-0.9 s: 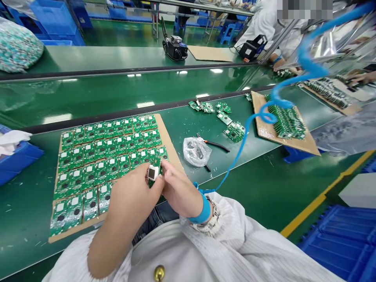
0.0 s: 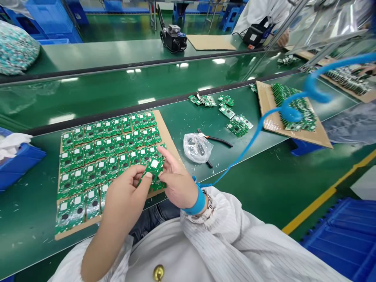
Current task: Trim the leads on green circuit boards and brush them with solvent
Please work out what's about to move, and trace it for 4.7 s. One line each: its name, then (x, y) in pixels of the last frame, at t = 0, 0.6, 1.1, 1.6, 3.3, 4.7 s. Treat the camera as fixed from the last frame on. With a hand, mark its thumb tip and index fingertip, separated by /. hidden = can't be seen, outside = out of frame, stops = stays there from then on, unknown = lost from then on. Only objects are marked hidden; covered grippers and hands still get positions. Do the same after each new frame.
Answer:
small stack of green circuit boards: (154, 168) (156, 167) (161, 175) (160, 217) (152, 183) (181, 164)
black and orange side cutters: (210, 138) (210, 138) (210, 138) (210, 138) (230, 131) (209, 157)
left hand: (151, 171)/(148, 175) (156, 172)/(150, 174) (165, 181)/(163, 174) (149, 211)/(163, 214) (168, 186)/(161, 189) (184, 169)/(179, 162)
right hand: (158, 179)/(153, 147) (160, 168)/(157, 145) (170, 176)/(160, 143) (178, 233)/(144, 202) (229, 145)/(222, 140) (210, 163)/(216, 144)

